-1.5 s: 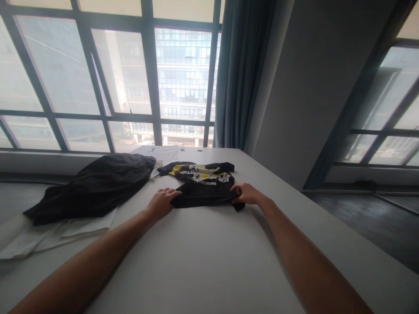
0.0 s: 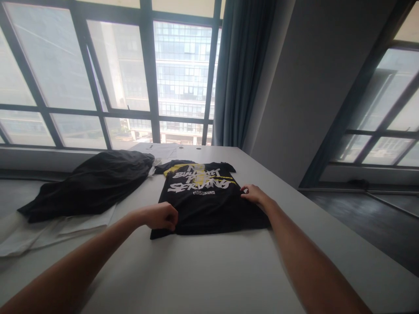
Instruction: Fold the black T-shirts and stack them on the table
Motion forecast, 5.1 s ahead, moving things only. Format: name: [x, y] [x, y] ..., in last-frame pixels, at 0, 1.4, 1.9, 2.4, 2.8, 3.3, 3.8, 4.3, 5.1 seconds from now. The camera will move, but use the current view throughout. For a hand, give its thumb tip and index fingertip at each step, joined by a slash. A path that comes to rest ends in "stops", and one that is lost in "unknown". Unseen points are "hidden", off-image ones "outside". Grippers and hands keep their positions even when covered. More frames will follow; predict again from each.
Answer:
black T-shirt with white and yellow print: [204, 191] [207, 201] [207, 207] [206, 208] [206, 211] [205, 213] [205, 208] stops
left hand: [173, 231]/[172, 231] [176, 181]/[174, 185] [176, 177]/[171, 172] [187, 167]/[183, 169] [198, 167]/[197, 169] [197, 167]/[194, 166] [173, 173]/[170, 172] [163, 173]/[162, 174] [179, 168]/[182, 166]
right hand: [242, 197]/[240, 192] [244, 189]/[244, 189] [232, 174]/[233, 171] [233, 172]/[237, 172] [235, 172]/[234, 173] [236, 172]/[238, 176] [240, 173]/[239, 170] [237, 175]/[235, 173] [237, 175]/[234, 171]

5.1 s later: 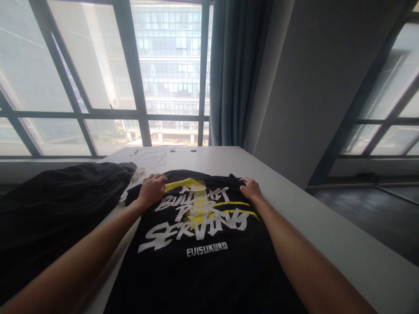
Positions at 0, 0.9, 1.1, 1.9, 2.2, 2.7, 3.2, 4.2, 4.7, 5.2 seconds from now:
black T-shirt with white and yellow print: [204, 240] [204, 246] [204, 246] [202, 247] [201, 245] [205, 241] [206, 239] [212, 239] [213, 238] [216, 239]
left hand: [164, 184]/[169, 181] [204, 179]/[206, 175] [202, 175]/[204, 175] [205, 169]/[205, 165] [197, 178]/[196, 175] [147, 188]/[136, 184] [141, 179]/[140, 181] [196, 168]/[194, 164] [180, 188]/[179, 180] [184, 193]/[179, 185]
right hand: [243, 188]/[239, 181] [235, 186]/[234, 180] [244, 182]/[241, 177] [248, 183]/[248, 178] [234, 183]/[233, 179] [233, 186]/[233, 185] [233, 187]/[233, 185] [233, 188]/[233, 185] [233, 188]/[233, 185] [205, 179]/[207, 179]

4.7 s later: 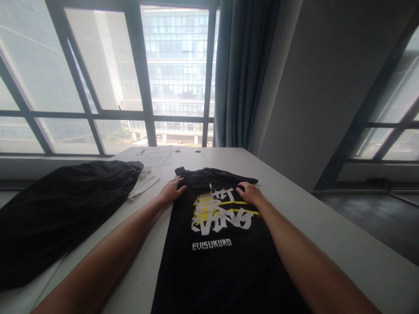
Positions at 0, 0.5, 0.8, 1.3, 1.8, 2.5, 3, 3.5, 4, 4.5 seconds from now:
left hand: [185, 186]/[184, 178] [189, 192]/[184, 183] [189, 192]/[184, 183] [188, 190]/[182, 181] [190, 192]/[187, 185] [189, 193]/[186, 184] [190, 193]/[185, 185] [192, 194]/[188, 185] stops
right hand: [237, 188]/[237, 185] [209, 178]/[212, 179] [203, 176]/[205, 172] [208, 175]/[208, 175] [208, 176]/[206, 173] [199, 177]/[200, 171] [193, 176]/[195, 173] [198, 173]/[199, 173] [196, 177]/[197, 172] [188, 179]/[186, 170]

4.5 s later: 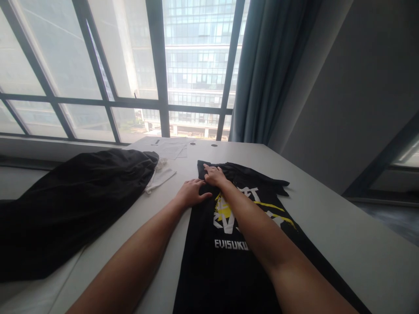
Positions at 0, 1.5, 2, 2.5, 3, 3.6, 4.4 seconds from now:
black T-shirt with white and yellow print: [237, 236] [237, 236] [238, 233] [243, 232] [252, 253] [265, 271] [273, 286]
left hand: [211, 195]/[207, 185] [211, 195]/[208, 185] [205, 192]/[207, 186] [200, 215]/[202, 206] [188, 279]/[192, 265] outside/[188, 287] outside/[197, 311]
right hand: [205, 175]/[204, 165] [225, 171]/[225, 166] [227, 174]/[232, 164] [226, 225]/[223, 218] [224, 265]/[220, 254] [218, 308]/[212, 289] [234, 290]/[213, 287]

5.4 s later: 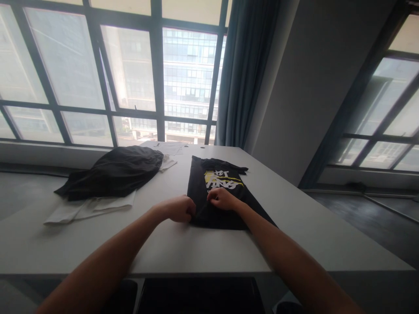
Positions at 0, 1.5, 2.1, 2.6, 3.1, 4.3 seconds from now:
black T-shirt with white and yellow print: [221, 190] [217, 191] [220, 192] [218, 192] [213, 192] [210, 200]
left hand: [185, 218]/[191, 222] [206, 211]/[205, 208] unknown
right hand: [212, 200]/[207, 201] [217, 178]/[220, 177] [242, 193]/[248, 192] [242, 201]/[244, 197] [215, 200]/[210, 197] [220, 191]/[222, 186]

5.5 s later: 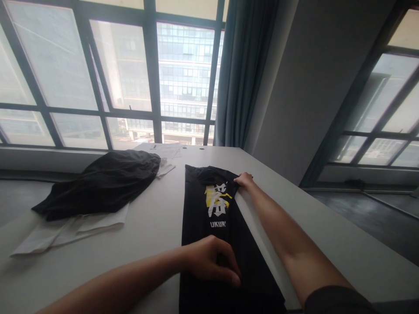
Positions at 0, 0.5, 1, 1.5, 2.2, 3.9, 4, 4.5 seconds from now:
black T-shirt with white and yellow print: [216, 220] [217, 221] [215, 225] [214, 224] [213, 224] [207, 189] [208, 185] [209, 183]
left hand: [241, 279]/[234, 270] [207, 187]/[205, 180] [202, 184]/[199, 181] [202, 187]/[199, 182] [209, 193]/[209, 185] [199, 183]/[197, 181] [201, 187]/[200, 184] [202, 188]/[199, 182]
right hand: [233, 181]/[238, 178] [242, 181]/[242, 176] [212, 168]/[211, 165] [211, 179]/[214, 174] [208, 179]/[211, 175] [203, 185]/[208, 180] [209, 180]/[212, 177] [211, 187]/[212, 185]

